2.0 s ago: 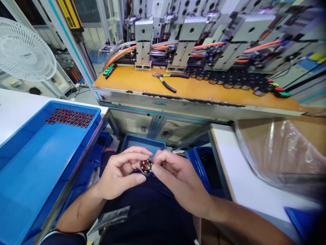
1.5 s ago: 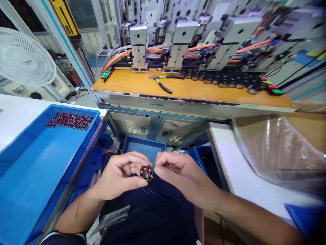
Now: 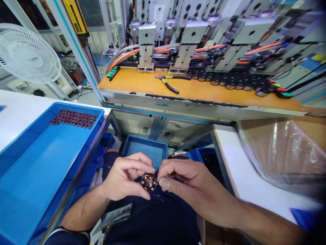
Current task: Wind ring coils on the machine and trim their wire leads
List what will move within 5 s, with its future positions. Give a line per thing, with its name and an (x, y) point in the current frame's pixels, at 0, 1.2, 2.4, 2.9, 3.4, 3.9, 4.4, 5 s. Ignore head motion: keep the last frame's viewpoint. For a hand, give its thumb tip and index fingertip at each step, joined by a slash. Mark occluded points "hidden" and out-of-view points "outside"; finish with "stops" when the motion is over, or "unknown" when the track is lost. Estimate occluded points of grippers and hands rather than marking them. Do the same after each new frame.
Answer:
copper-wound ring coil: (149, 182) (148, 188) (156, 170) (158, 177) (160, 170) (162, 171) (161, 166) (157, 173)
left hand: (151, 205)/(154, 171) (147, 208)/(155, 182) (152, 178)/(157, 164) (149, 199)/(138, 182) (161, 177)/(162, 167) (152, 196)/(140, 174) (160, 178)/(158, 164) (147, 175)/(157, 170)
right hand: (158, 178)/(162, 189) (168, 196)/(155, 193) (168, 173)/(165, 176) (170, 172)/(166, 176) (171, 174)/(169, 177) (174, 168)/(172, 172) (175, 168)/(172, 170) (166, 171)/(165, 174)

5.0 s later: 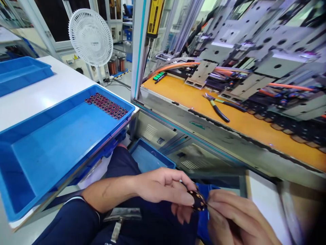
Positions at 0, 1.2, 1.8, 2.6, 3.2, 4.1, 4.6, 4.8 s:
copper-wound ring coil: (197, 200) (196, 186) (194, 180) (201, 186) (196, 183) (190, 177) (174, 160) (173, 158)
green and black wire cutters: (218, 106) (218, 106) (218, 106) (218, 106) (218, 106) (219, 102) (212, 124) (192, 176)
left hand: (191, 199)/(194, 196) (191, 194)/(183, 179) (186, 188)/(189, 177) (204, 198)/(214, 181) (193, 193)/(203, 184) (181, 183)/(197, 188) (168, 169)/(183, 167) (169, 166)/(181, 163)
right hand: (210, 204)/(208, 207) (216, 189)/(216, 198) (206, 192)/(192, 184) (201, 190)/(207, 189) (213, 200)/(216, 204) (240, 98)/(240, 100) (218, 137)/(221, 123) (197, 187)/(195, 169)

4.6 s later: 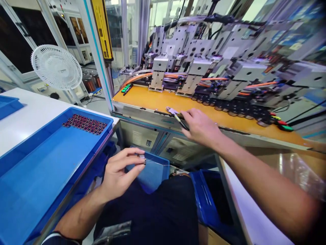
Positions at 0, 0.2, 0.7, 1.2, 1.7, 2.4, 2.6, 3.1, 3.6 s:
copper-wound ring coil: (142, 159) (142, 157) (144, 159) (144, 159) (142, 163) (142, 166) stops
green and black wire cutters: (178, 118) (174, 168) (161, 189) (161, 189) (167, 190) (163, 195) (162, 193) (162, 193) (162, 190)
left hand: (140, 168)/(147, 162) (141, 165)/(147, 159) (142, 167)/(149, 161) (142, 168)/(148, 160) (140, 172)/(139, 165) (140, 175)/(139, 159) (139, 175)/(140, 159) (139, 176)/(138, 158) (139, 175)/(138, 157)
right hand: (180, 129)/(179, 117) (174, 176)/(168, 160) (164, 211)/(160, 175) (160, 205)/(156, 174) (168, 211)/(163, 177) (172, 222)/(161, 181) (169, 219)/(159, 179) (166, 218)/(155, 179) (163, 206)/(154, 176)

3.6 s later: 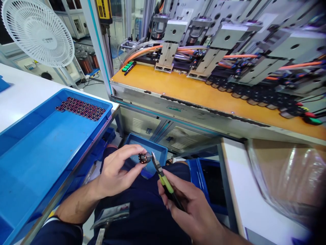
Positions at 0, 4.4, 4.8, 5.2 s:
green and black wire cutters: (164, 180) hidden hidden (301, 86)
left hand: (141, 167)/(141, 149) outside outside unknown
right hand: (166, 199)/(158, 168) outside outside unknown

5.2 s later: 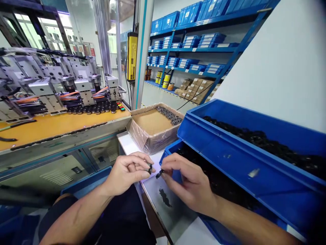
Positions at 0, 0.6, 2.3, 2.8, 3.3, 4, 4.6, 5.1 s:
bare metal ring core: (150, 168) (149, 171) (138, 172) (137, 168) (134, 161) (148, 175) (150, 179) (151, 179)
black plastic end cap: (159, 174) (152, 173) (138, 168) (135, 168) (132, 161) (145, 174) (147, 180) (149, 182)
left hand: (150, 179)/(151, 167) (153, 184)/(152, 163) (137, 174)/(140, 170) (143, 177)/(140, 163) (141, 171)/(139, 156) (154, 188)/(151, 168) (158, 193)/(150, 172) (154, 188)/(152, 171)
right hand: (163, 173)/(160, 172) (158, 174)/(153, 169) (194, 139)/(189, 132) unknown

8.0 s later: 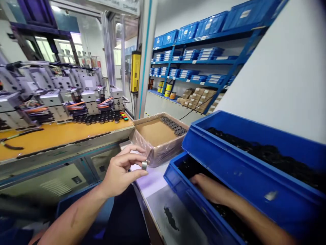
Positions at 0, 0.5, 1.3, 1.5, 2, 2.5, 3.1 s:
bare metal ring core: (144, 165) (139, 190) (149, 195) (149, 197) (150, 198) (149, 202) (148, 202)
black plastic end cap: hidden (157, 186) (153, 197) (153, 200) (154, 201) (154, 205) (153, 205)
left hand: (148, 174)/(148, 161) (143, 203)/(142, 185) (154, 211)/(152, 187) (154, 213)/(152, 188) (155, 216)/(153, 189) (155, 219)/(153, 192) (153, 220)/(152, 193)

